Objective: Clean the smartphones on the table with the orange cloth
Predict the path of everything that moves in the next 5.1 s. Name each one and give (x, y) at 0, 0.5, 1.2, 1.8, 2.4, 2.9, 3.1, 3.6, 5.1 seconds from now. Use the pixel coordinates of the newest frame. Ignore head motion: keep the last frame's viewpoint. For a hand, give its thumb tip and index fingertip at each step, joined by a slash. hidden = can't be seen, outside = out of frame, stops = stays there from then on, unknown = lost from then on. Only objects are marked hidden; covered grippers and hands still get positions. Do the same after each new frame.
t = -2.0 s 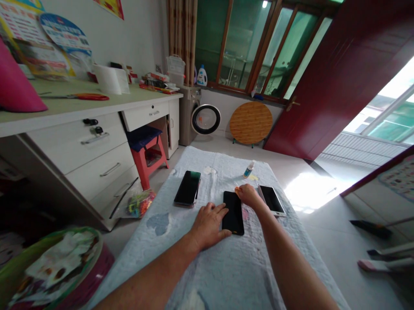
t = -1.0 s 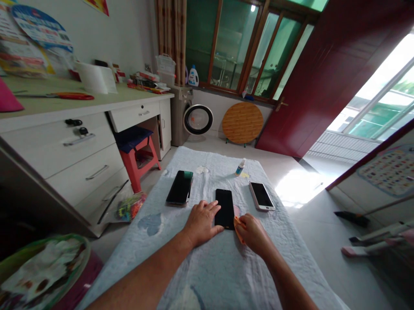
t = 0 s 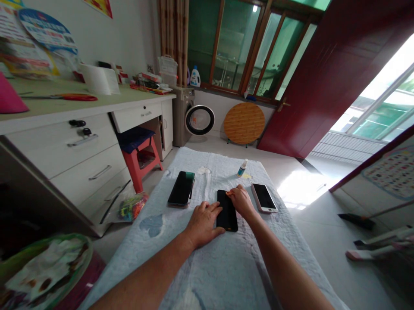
small orange cloth: (230, 193) (219, 191) (220, 191) (217, 222) (220, 193) (223, 222) (228, 213) (226, 190) (225, 222)
left hand: (224, 231)/(223, 209) (225, 231)/(224, 209) (224, 231)/(223, 208) (221, 230)/(216, 196) (222, 226)/(218, 195) (224, 226)/(221, 203) (224, 228)/(223, 207) stops
right hand: (231, 194)/(230, 197) (220, 190)/(219, 195) (223, 190)/(219, 193) (220, 220)/(213, 224) (222, 194)/(217, 196) (227, 223)/(219, 226) (230, 215)/(224, 215) (228, 191)/(224, 191) (230, 221)/(223, 224)

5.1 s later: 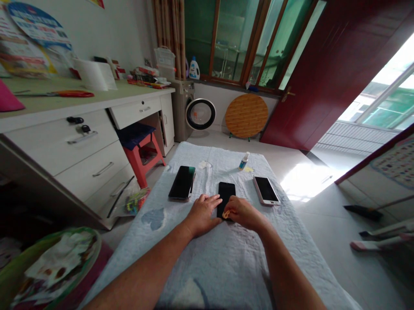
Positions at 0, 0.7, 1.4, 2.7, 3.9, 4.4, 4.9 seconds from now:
small orange cloth: (226, 214) (225, 218) (240, 218) (234, 211) (222, 223) (222, 226) (231, 223)
right hand: (230, 214)/(224, 217) (228, 217)/(222, 221) (243, 219)/(239, 221) (239, 211)/(233, 213) (226, 220)/(224, 223) (228, 227)/(224, 227) (233, 222)/(233, 225)

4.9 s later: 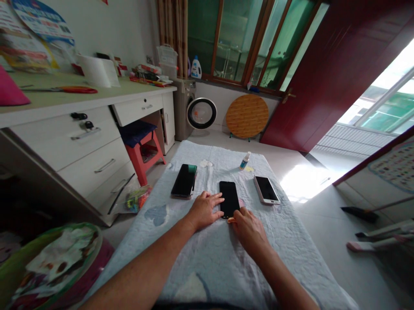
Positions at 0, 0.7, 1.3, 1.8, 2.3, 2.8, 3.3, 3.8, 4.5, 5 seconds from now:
black smartphone with white label on its back: (229, 200) (229, 200) (229, 200) (229, 200) (229, 200) (232, 200) (229, 197) (221, 195) stops
small orange cloth: (232, 220) (232, 220) (223, 223) (241, 199) (240, 202) (241, 202) (241, 201) (230, 202) (231, 201) (225, 206)
left hand: (223, 214)/(225, 200) (223, 214)/(225, 200) (223, 215)/(225, 200) (223, 215)/(224, 199) (226, 222)/(225, 198) (227, 224)/(227, 200) (234, 227)/(227, 200) (224, 209)/(222, 184) (225, 215)/(220, 188) (222, 214)/(219, 196)
right hand: (234, 219)/(234, 222) (233, 218)/(232, 222) (225, 222)/(223, 225) (239, 199)/(240, 200) (236, 198)/(235, 200) (238, 197)/(237, 199) (241, 195)/(238, 193) (228, 201)/(226, 198) (230, 201)/(230, 201) (230, 210)/(225, 209)

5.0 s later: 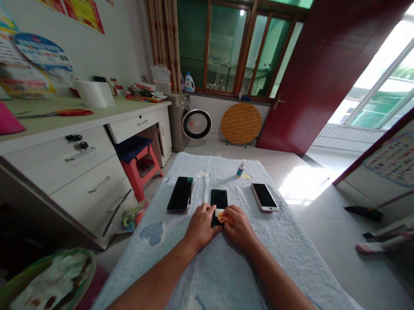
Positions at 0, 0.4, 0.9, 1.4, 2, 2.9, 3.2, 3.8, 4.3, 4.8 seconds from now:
small orange cloth: (223, 218) (221, 218) (225, 196) (227, 193) (229, 208) (216, 187) (213, 187) (227, 191) (229, 207) (225, 189)
right hand: (228, 222)/(223, 221) (225, 218)/(222, 221) (229, 196)/(226, 196) (228, 191)/(228, 196) (229, 204)/(230, 212) (218, 187)/(216, 190) (214, 187)/(213, 189) (228, 190)/(229, 194) (229, 206)/(231, 213) (225, 188)/(226, 192)

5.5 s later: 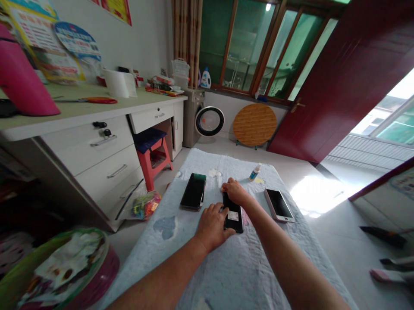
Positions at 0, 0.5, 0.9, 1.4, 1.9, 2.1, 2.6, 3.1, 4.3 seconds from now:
small orange cloth: (223, 189) (224, 202) (224, 201) (227, 193) (224, 196) (225, 189) (236, 192) (231, 205) (228, 188)
right hand: (227, 190)/(223, 191) (224, 204)/(221, 205) (225, 200)/(221, 203) (229, 192)/(225, 195) (226, 195)/(222, 198) (227, 189)/(224, 193) (238, 192)/(234, 195) (232, 210)/(227, 210) (230, 189)/(227, 191)

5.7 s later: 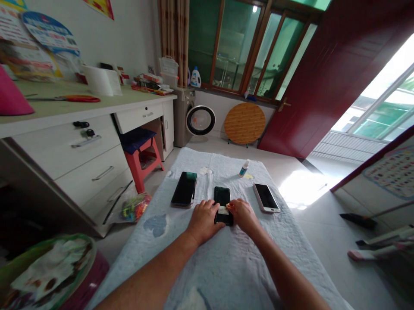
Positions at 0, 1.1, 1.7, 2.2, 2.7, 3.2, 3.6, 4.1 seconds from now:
small orange cloth: (229, 207) (213, 189) (215, 193) (216, 198) (223, 194) (222, 218) (230, 201) (232, 212)
left hand: (224, 225)/(220, 208) (223, 225)/(217, 201) (216, 220)/(212, 191) (224, 224)/(217, 202) stops
right hand: (230, 207)/(229, 210) (215, 189)/(213, 192) (215, 220)/(212, 224) (219, 196)/(213, 199) (226, 194)/(220, 195) (227, 218)/(219, 221) (231, 202)/(226, 204) (231, 212)/(228, 214)

